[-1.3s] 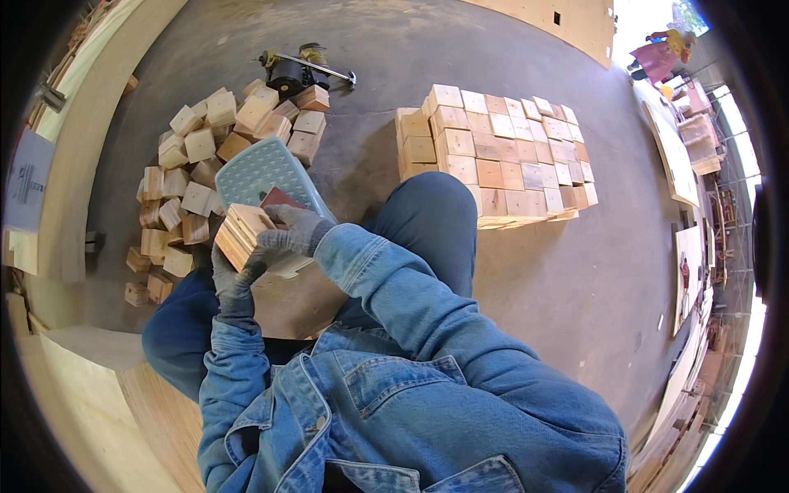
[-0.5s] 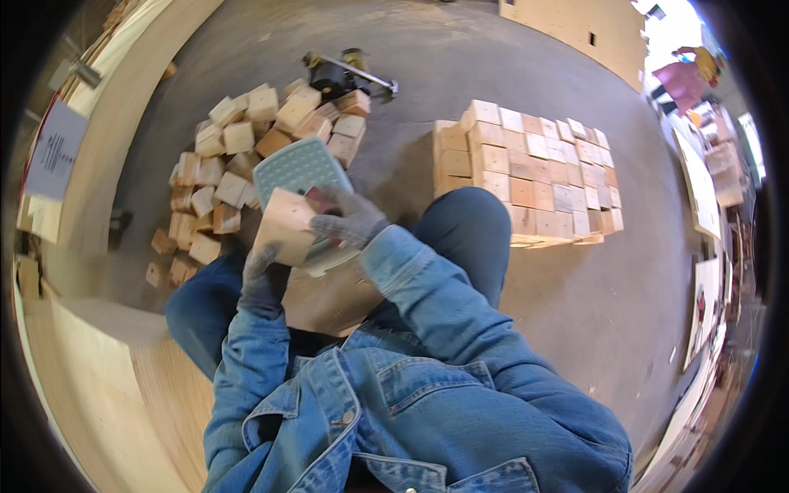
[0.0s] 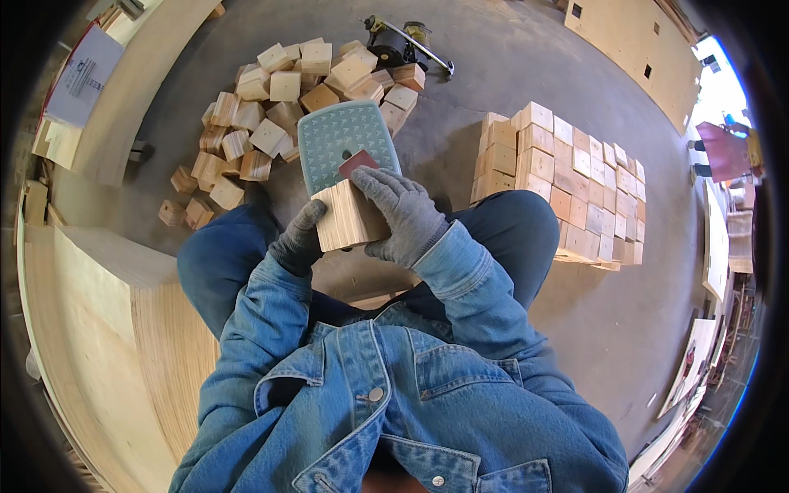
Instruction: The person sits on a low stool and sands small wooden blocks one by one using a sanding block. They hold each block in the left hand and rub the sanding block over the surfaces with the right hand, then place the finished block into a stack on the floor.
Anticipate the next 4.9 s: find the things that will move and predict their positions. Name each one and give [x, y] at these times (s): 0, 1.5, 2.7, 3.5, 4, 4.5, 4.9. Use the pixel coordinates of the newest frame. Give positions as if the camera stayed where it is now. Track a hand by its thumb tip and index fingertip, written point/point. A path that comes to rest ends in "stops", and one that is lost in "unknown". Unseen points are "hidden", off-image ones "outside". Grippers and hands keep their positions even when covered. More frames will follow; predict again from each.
pale laminated wooden block: [350, 214] [514, 107] [503, 126] [504, 114] stops
left hand: [316, 203]/[348, 189] [326, 209]/[320, 204] [330, 211]/[325, 204] [334, 197]/[331, 190] [279, 177]/[278, 162] [247, 133]/[249, 126] [289, 159]/[287, 141]
right hand: [369, 250]/[355, 172] [503, 104]/[527, 95] [500, 118]/[514, 108] [534, 183]/[545, 175] [552, 177]/[563, 165] [416, 162]/[420, 146] [342, 165]/[348, 149]

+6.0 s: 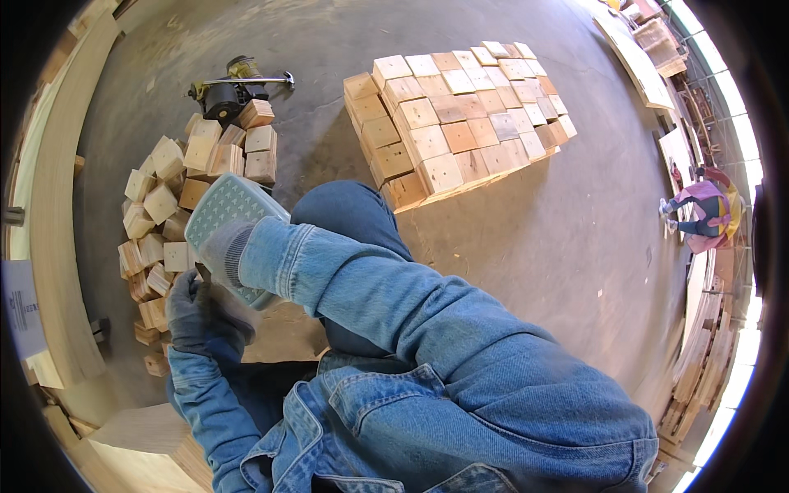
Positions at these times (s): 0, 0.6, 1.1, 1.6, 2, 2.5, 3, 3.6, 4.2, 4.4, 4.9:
left hand: [203, 283]/[194, 272] [206, 271]/[201, 260] [215, 273]/[205, 259] [217, 278]/[204, 262] [217, 279]/[205, 263] [219, 279]/[205, 263] [219, 280]/[205, 262] [222, 284]/[206, 266] [215, 311]/[191, 287] [205, 328]/[178, 299] [199, 330]/[171, 292]
right hand: [228, 272]/[222, 263] [234, 269]/[229, 258] [240, 264]/[235, 250] [242, 262]/[237, 246] [249, 261]/[240, 243] [250, 261]/[240, 240] [251, 258]/[242, 237] [248, 226]/[243, 200] [238, 162]/[247, 124] [226, 167]/[230, 117] [216, 175]/[211, 129]

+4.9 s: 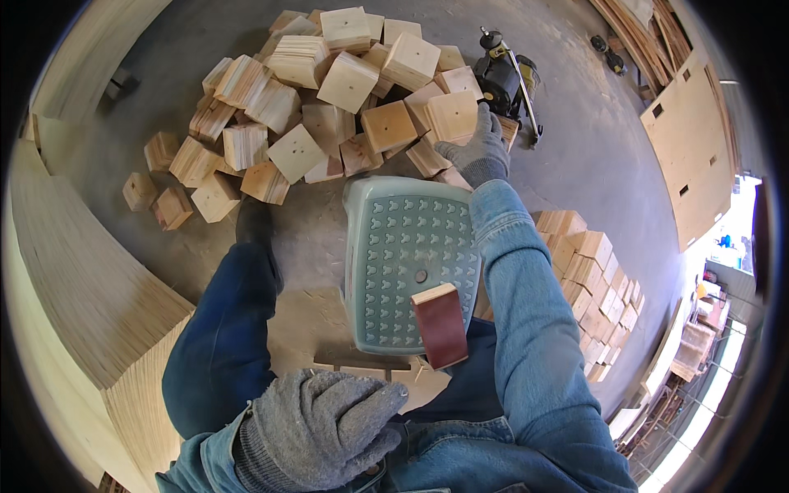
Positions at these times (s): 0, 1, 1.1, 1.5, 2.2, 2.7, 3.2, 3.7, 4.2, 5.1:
striped laminated wooden block: [452, 117] [528, 128] [532, 153] [421, 337] [403, 320] [402, 304] [411, 302] [413, 298] [408, 294] [421, 296]
dark red sanding block: [440, 325] [440, 325] [440, 325] [440, 325] [437, 299] [440, 283] [478, 302] [463, 304] [456, 335] [470, 291]
left hand: [386, 439]/[406, 392] [396, 422]/[404, 383] [397, 408]/[396, 353] [393, 366]/[385, 277] [389, 334]/[377, 266] [395, 321]/[375, 252] [403, 329]/[387, 244] [397, 329]/[384, 255] [388, 323]/[377, 257] [393, 364]/[407, 332]
right hand: [439, 148]/[486, 107] [545, 156]/[536, 133] [551, 191]/[539, 154] [453, 342]/[451, 279] [411, 340]/[461, 291] [432, 320]/[467, 280] [451, 340]/[505, 301] [440, 343]/[489, 302] [444, 367]/[479, 328] [460, 315]/[479, 289]

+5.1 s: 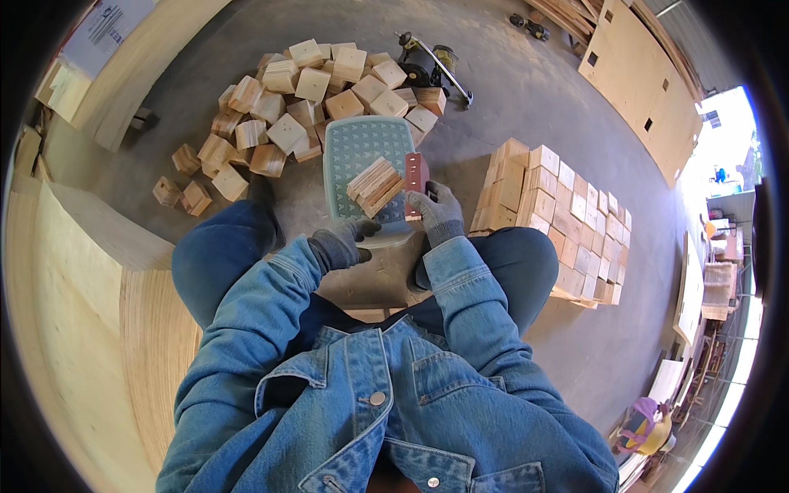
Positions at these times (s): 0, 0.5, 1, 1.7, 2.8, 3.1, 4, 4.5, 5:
striped laminated wooden block: [375, 186] [375, 186] [384, 194] [388, 196] [385, 186] [391, 183] stops
dark red sanding block: [415, 185] [415, 187] [415, 177] [423, 183] [401, 179] [399, 144] [395, 134] [404, 215] [402, 135]
left hand: [370, 255]/[376, 228] [344, 214]/[334, 187] [367, 236]/[366, 208] [380, 225]/[370, 166] [397, 205]/[380, 170] stops
right hand: [408, 195]/[424, 185] [405, 199]/[427, 186] [411, 186]/[420, 174] [418, 189]/[426, 179] [391, 203]/[396, 167] [386, 163]/[393, 133] [382, 150]/[389, 126] [392, 243]/[394, 208] [387, 153]/[395, 125]

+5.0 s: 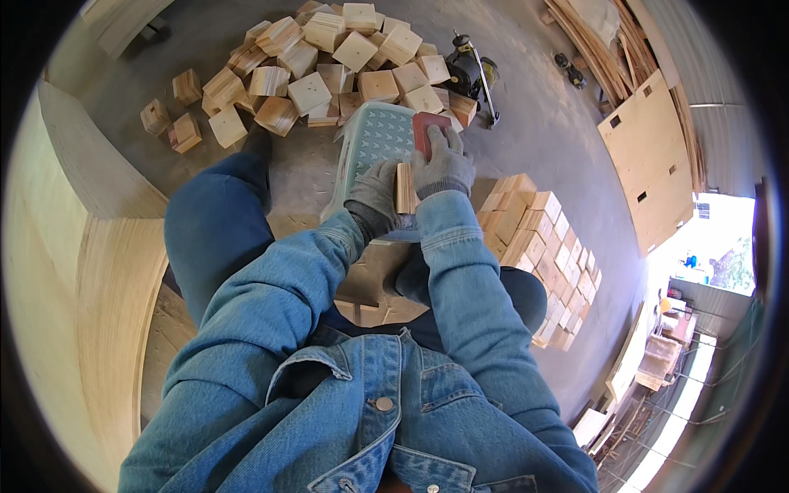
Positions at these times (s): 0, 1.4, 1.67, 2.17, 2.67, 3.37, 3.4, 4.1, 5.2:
dark red sanding block: [433, 138] [416, 211] [417, 200] [434, 167] [419, 205] [423, 220] [423, 223] [445, 164] [437, 187]
right hand: [418, 155]/[434, 129] [397, 241]/[414, 206] [399, 225]/[415, 190] [413, 190]/[432, 157] [403, 227]/[420, 193] [408, 240]/[427, 206] [407, 248]/[425, 214] [429, 183]/[447, 154] [420, 209]/[439, 175]

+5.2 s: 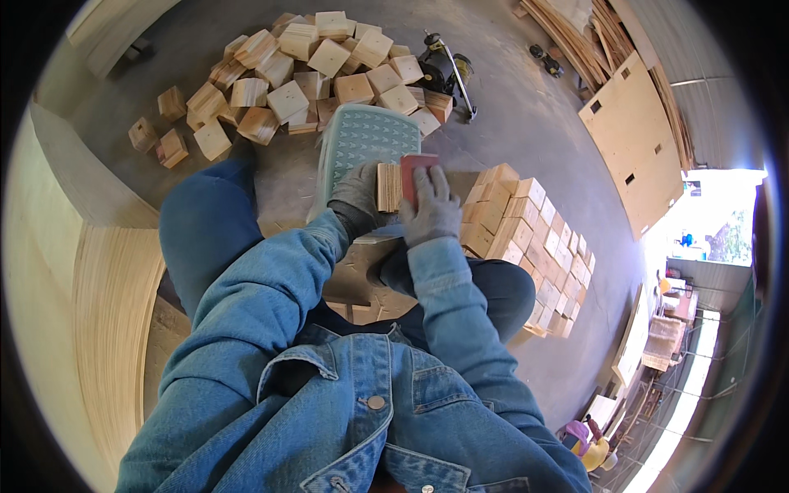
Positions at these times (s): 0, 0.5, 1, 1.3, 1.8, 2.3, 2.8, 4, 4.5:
dark red sanding block: [420, 181] [409, 185] [405, 177] [401, 218] [415, 139] [404, 220] [417, 138] [418, 151] [401, 207]
right hand: [405, 204]/[422, 170] [396, 210]/[408, 175] [389, 200]/[402, 166] [387, 246]/[396, 210] [400, 158]/[414, 130] [388, 248]/[400, 214] [403, 156]/[417, 128] [401, 172]/[416, 142] [387, 235]/[397, 199]

